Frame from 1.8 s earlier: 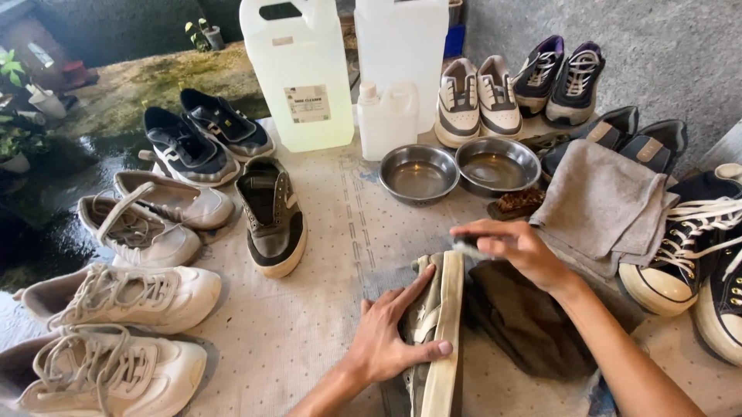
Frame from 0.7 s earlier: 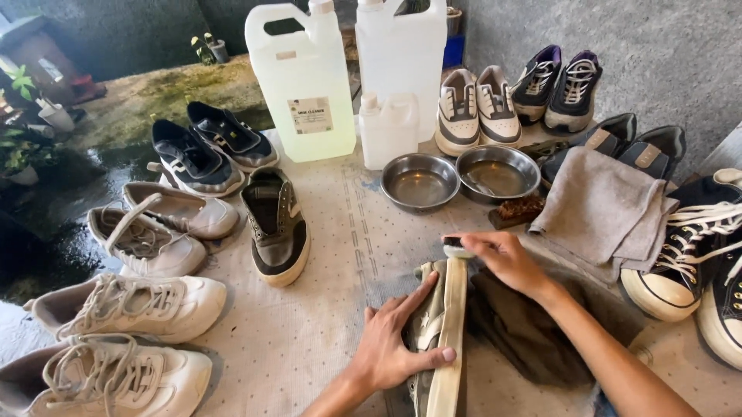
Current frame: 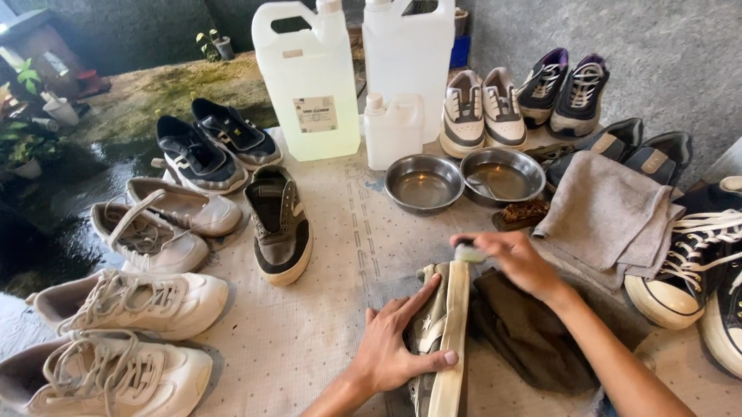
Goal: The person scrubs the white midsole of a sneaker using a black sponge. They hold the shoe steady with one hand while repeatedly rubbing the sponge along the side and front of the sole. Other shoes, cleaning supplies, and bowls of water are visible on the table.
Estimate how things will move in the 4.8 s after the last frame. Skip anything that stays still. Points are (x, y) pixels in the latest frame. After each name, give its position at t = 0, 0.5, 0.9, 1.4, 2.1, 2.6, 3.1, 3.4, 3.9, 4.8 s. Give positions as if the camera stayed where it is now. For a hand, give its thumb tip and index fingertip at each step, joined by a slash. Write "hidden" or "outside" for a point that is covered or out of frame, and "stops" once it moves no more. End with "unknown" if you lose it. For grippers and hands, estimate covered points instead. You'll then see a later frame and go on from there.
black scrubbing sponge: (470, 249) (472, 248) (470, 251) (477, 255) (483, 287) (483, 303) (478, 281) (478, 279) (471, 311) (468, 307)
right hand: (477, 245)/(457, 252) (488, 240)/(455, 243) (475, 249)/(452, 241) (470, 265)/(456, 244) (473, 324)/(457, 280) (470, 340)/(460, 288) (461, 304)/(455, 262) (461, 293)/(453, 260) (455, 340)/(439, 299) (458, 335)/(439, 288)

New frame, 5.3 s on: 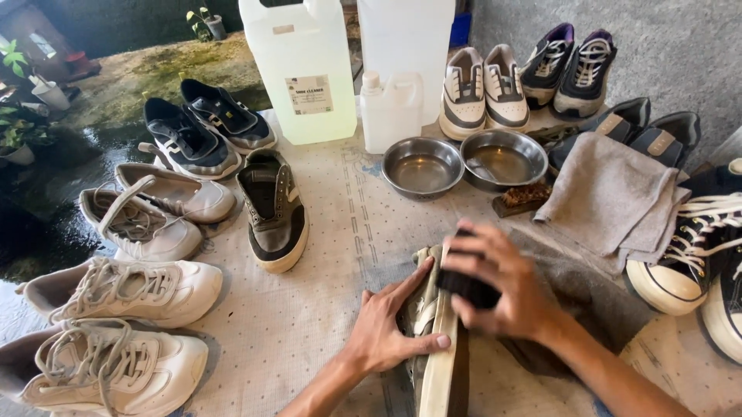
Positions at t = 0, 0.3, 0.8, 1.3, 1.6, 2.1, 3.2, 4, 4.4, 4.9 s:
black scrubbing sponge: (468, 276) (468, 271) (467, 275) (471, 292) (472, 285) (465, 297) (465, 293) (468, 286) (470, 271) (471, 287)
right hand: (451, 301)/(447, 261) (450, 300)/(447, 260) (452, 299)/(448, 262) (461, 324)/(451, 284) (458, 314)/(452, 277) (452, 329)/(434, 294) (454, 336)/(433, 291) (462, 322)/(438, 280) (456, 300)/(441, 257) (464, 322)/(442, 283)

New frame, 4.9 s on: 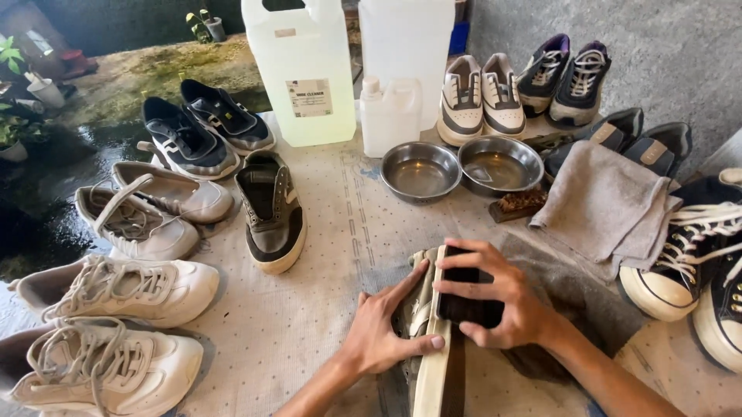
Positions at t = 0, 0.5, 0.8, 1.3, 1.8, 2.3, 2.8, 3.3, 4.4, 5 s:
olive sneaker with white midsole: (430, 334) (431, 334) (432, 334) (431, 332) (432, 334) (431, 333) (432, 336) (431, 335) (428, 330) (394, 335)
black scrubbing sponge: (468, 291) (471, 272) (474, 272) (478, 286) (478, 285) (478, 288) (477, 278) (478, 289) (475, 285) (443, 264)
left hand: (438, 338)/(422, 257) (439, 336)/(423, 257) (438, 338)/(424, 257) (437, 335)/(422, 255) (439, 339)/(424, 258) (437, 338)/(423, 258) (438, 339)/(423, 258) (438, 337)/(423, 257) (435, 338)/(420, 256) (396, 359)/(404, 262)
right hand: (461, 326)/(439, 287) (462, 297)/(446, 264) (464, 299)/(450, 264) (467, 318)/(446, 281) (465, 317)/(448, 278) (464, 319)/(446, 284) (461, 310)/(450, 270) (464, 326)/(447, 283) (463, 323)/(442, 286) (433, 294)/(423, 252)

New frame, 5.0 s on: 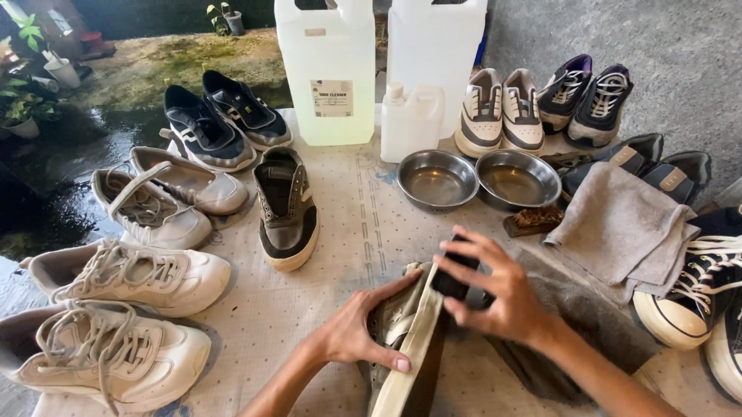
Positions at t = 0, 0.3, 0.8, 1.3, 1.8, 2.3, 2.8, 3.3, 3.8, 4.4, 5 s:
black scrubbing sponge: (458, 275) (458, 272) (458, 297) (459, 301) (466, 271) (462, 300) (466, 267) stops
right hand: (446, 304)/(438, 260) (444, 307)/(439, 261) (439, 327)/(436, 289) (439, 334)/(438, 292) (446, 292)/(446, 254) (445, 337)/(440, 289) (460, 273)/(449, 244) (458, 264)/(445, 243) (456, 267)/(452, 242) (458, 280)/(449, 249) (456, 278)/(445, 250)

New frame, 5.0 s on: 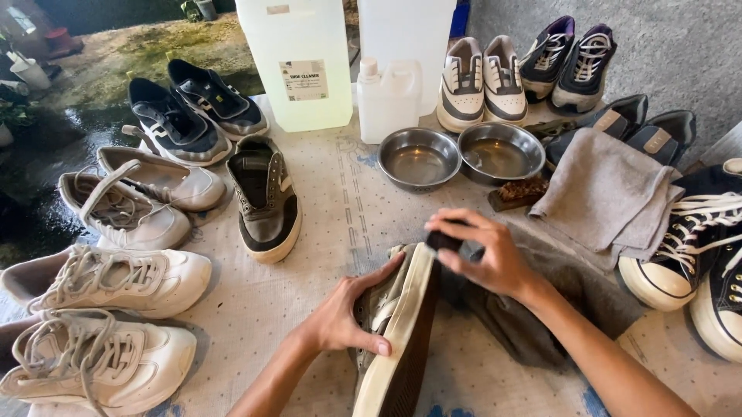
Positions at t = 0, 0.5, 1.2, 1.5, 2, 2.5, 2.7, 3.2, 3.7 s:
black scrubbing sponge: (449, 240) (445, 253) (440, 233) (441, 236) (446, 240) (446, 257) (440, 285) (439, 295) (453, 271)
left hand: (391, 350)/(404, 251) (390, 347)/(402, 251) (397, 349)/(412, 252) (410, 352)/(420, 253) (417, 352)/(422, 253) (413, 350)/(416, 252) (409, 354)/(410, 252) (410, 353)/(414, 252) (404, 350)/(412, 251)
right hand: (440, 258)/(429, 230) (436, 270)/(422, 238) (448, 230)/(427, 223) (451, 234)/(429, 231) (449, 241)/(429, 228) (439, 279)/(429, 243) (428, 327)/(415, 277) (432, 332)/(416, 293) (432, 297)/(429, 256)

